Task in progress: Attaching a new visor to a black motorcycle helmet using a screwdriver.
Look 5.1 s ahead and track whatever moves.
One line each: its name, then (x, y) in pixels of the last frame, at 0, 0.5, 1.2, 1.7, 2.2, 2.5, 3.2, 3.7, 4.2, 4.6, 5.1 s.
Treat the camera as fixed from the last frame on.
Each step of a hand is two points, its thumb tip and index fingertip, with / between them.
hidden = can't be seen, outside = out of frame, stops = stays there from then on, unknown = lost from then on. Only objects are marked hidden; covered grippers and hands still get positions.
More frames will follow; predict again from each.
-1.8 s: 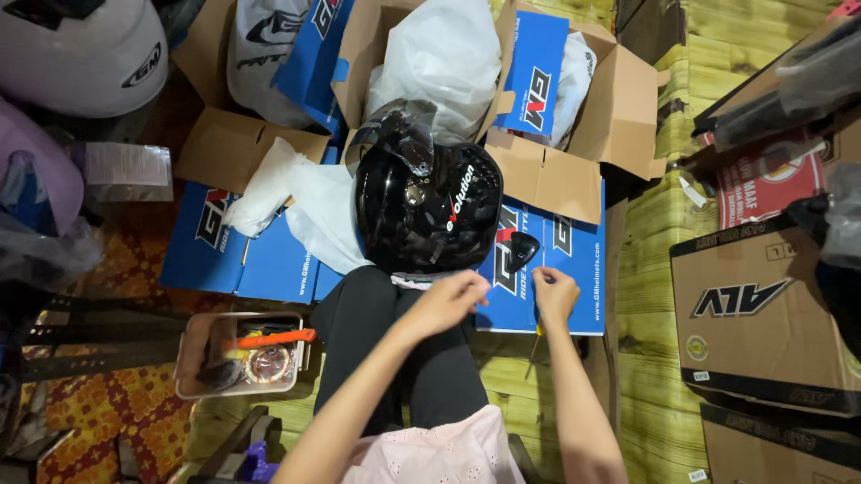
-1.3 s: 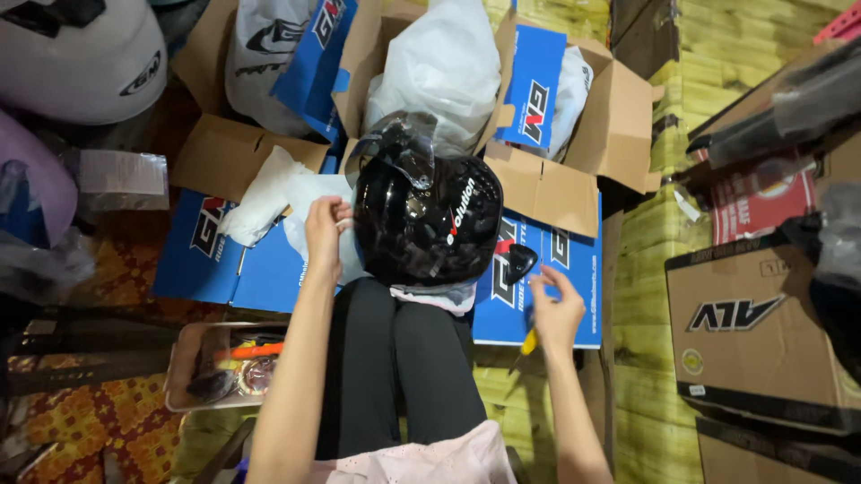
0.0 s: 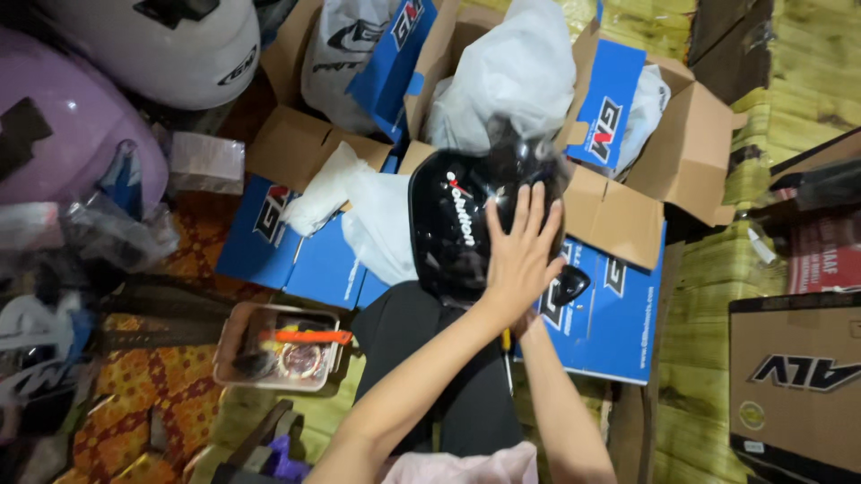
tinted helmet visor: (522, 159) (541, 183) (547, 181) (546, 180) (545, 179) (545, 180) (541, 174) (547, 176) stops
yellow-handled screwdriver: (507, 342) (553, 353) (573, 196) (567, 196) (560, 200) (564, 199) (555, 198) (561, 184) stops
left hand: (564, 269)/(561, 211) (546, 252)/(512, 193) (532, 245)/(505, 192) (534, 247)/(506, 193) (535, 250)/(508, 194) (537, 250)/(508, 194) (538, 251)/(510, 193) (538, 254)/(512, 193) (473, 202)/(457, 225) (474, 203)/(460, 224) (543, 252)/(529, 192)
right hand: (503, 275)/(498, 277) (534, 312)/(525, 314) (653, 121)/(625, 153) (634, 117)/(620, 140) (606, 130)/(605, 148) (612, 124)/(617, 130) (592, 141)/(576, 178) (571, 139)/(596, 157) (565, 182)/(578, 168) (555, 152)/(562, 150) (565, 191)/(554, 173)

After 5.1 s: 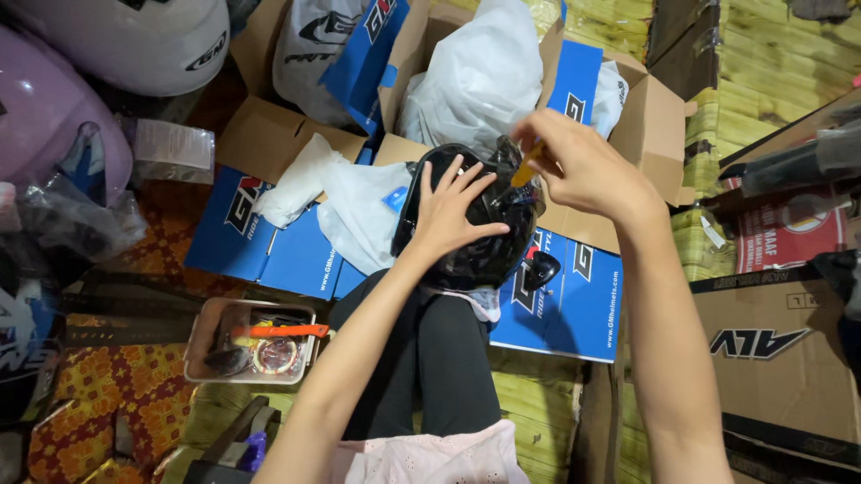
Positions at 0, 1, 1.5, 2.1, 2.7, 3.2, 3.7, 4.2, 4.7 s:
right hand: (533, 173)/(522, 157) (515, 175)/(510, 149) (537, 162)/(525, 123) (528, 139)/(526, 122) (526, 155)/(515, 129) (556, 145)/(554, 88) (540, 152)/(535, 117) (543, 138)/(530, 92) (526, 131)/(546, 110)

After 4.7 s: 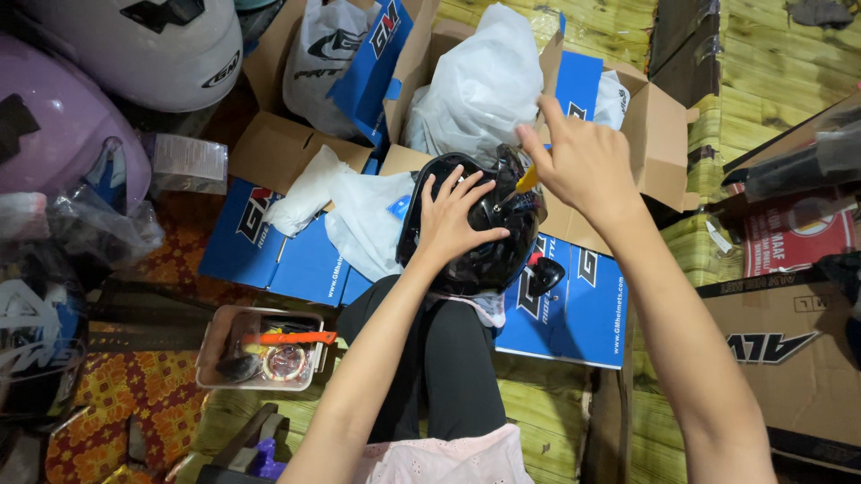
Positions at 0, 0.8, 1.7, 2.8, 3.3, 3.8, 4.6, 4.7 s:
yellow-handled screwdriver: (527, 179) (525, 180) (523, 172) (562, 169) (526, 222) (510, 208) hidden hidden
left hand: (514, 242)/(498, 189) (518, 228)/(497, 189) (512, 231)/(503, 208) (504, 221)/(502, 215) (506, 207)/(503, 213) (492, 243)/(499, 195) (502, 244)/(497, 193) (501, 245)/(498, 192)
right hand: (523, 138)/(544, 118) (535, 146)/(544, 108) (547, 191)/(519, 161) (568, 177)/(576, 137) (497, 233)/(506, 214) (486, 225)/(502, 222) (493, 222)/(497, 208) (490, 221)/(499, 210)

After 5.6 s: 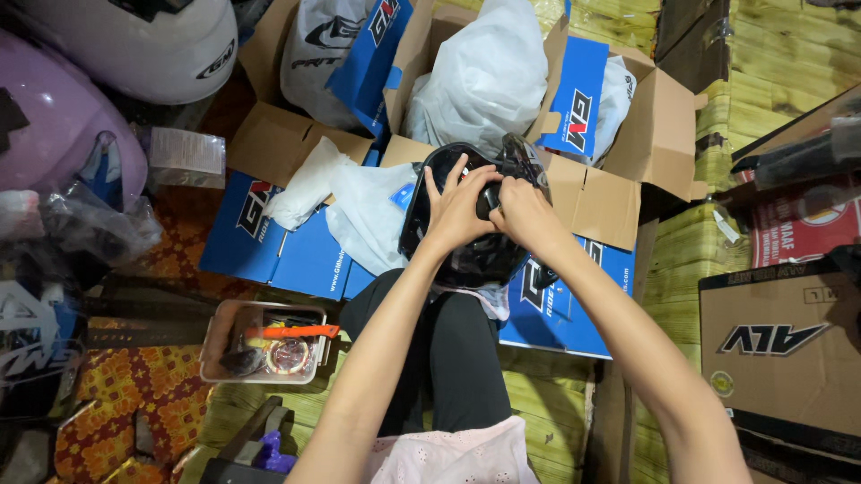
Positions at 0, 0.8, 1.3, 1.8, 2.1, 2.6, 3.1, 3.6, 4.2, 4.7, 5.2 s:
tinted helmet visor: (525, 160) (529, 177) (530, 178) (522, 167) (521, 168) (515, 170) (521, 163) (537, 171) (581, 207) (593, 178) (607, 161)
yellow-handled screwdriver: hidden (609, 314) (585, 289) (558, 261) (573, 221) (555, 188) (592, 229) (616, 248) (654, 257) (670, 240) (696, 211)
left hand: (508, 235)/(506, 183) (510, 238)/(504, 185) (509, 238)/(502, 186) (514, 240)/(499, 169) (512, 239)/(502, 169) (502, 236)/(491, 163) (493, 237)/(482, 165) (490, 239)/(485, 175) (467, 223)/(455, 161) (513, 244)/(510, 182) (519, 209)/(504, 166)
right hand: (500, 216)/(507, 205) (576, 274)/(580, 270) (556, 281)/(559, 278) (522, 218)/(525, 201) (527, 216)/(517, 159) (530, 204)/(523, 166) (545, 189)/(552, 159) (566, 207)/(569, 180) (631, 196)/(631, 188) (674, 156)/(644, 146) (692, 109)/(663, 132)

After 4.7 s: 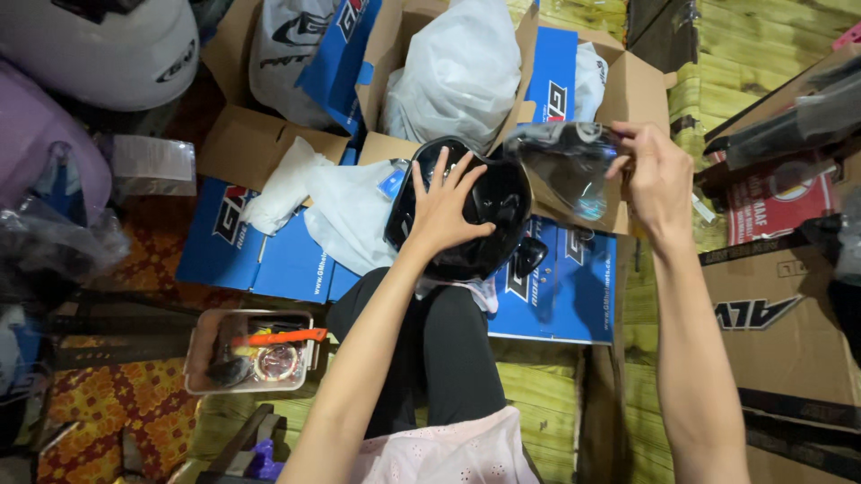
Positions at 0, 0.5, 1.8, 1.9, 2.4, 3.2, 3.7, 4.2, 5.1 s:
black motorcycle helmet: (459, 210) (458, 210) (442, 221) (442, 221) (442, 221) (442, 221) (465, 211) (459, 209) (458, 210)
tinted helmet visor: (568, 168) (578, 150) (283, 155) (272, 170) (265, 199) (280, 202) stops
yellow-handled screwdriver: (645, 226) (667, 196) (649, 238) (628, 266) (600, 298) (560, 321) (543, 330) (556, 334) (540, 257)
left hand: (493, 237)/(487, 175) (496, 202)/(480, 160) (243, 200)/(261, 179) (232, 210)/(245, 193) (230, 236)/(246, 231) (277, 223)/(223, 223) (516, 242)/(500, 178) (503, 242)/(494, 183) (500, 254)/(495, 189)
right hand: (644, 142)/(615, 134) (658, 95)/(631, 119) (604, 197)/(604, 166) (580, 217)/(580, 189) (550, 251)/(544, 233) (536, 294)/(545, 275) (534, 285)/(542, 285) (555, 280)/(554, 279) (488, 214)/(490, 202)

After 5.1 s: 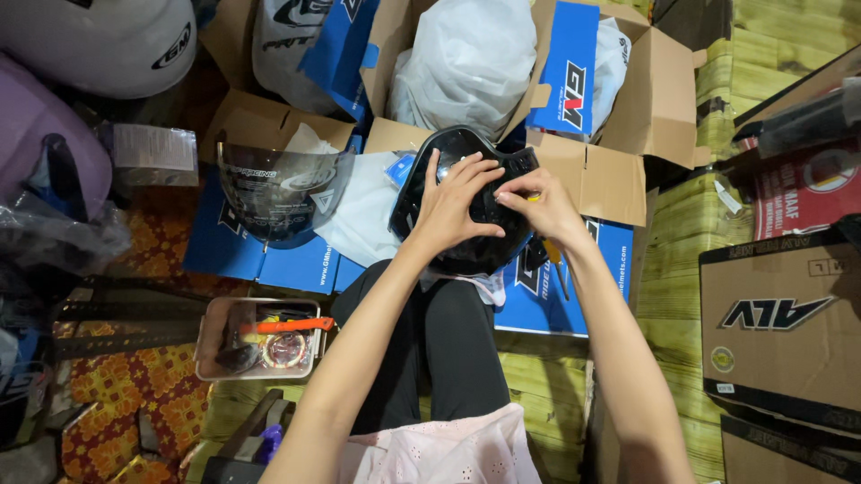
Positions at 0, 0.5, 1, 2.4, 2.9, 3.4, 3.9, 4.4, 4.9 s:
yellow-handled screwdriver: (552, 250) (546, 246) (538, 250) (541, 228) (543, 230) (544, 227) (559, 223) (545, 216) (552, 219)
left hand: (509, 247)/(505, 178) (506, 255)/(504, 175) (509, 251)/(504, 178) (455, 163)/(439, 171) (512, 224)/(496, 152) (509, 222)/(496, 159) (517, 226)/(500, 164) (516, 228)/(498, 154) (517, 229)/(499, 156)
right hand: (498, 204)/(500, 191) (496, 205)/(505, 185) (492, 200)/(504, 183) (494, 191)/(494, 182) (509, 172)/(506, 166) (514, 171)/(511, 170) (497, 192)/(500, 184) (488, 184)/(501, 169) (508, 151)/(515, 146)

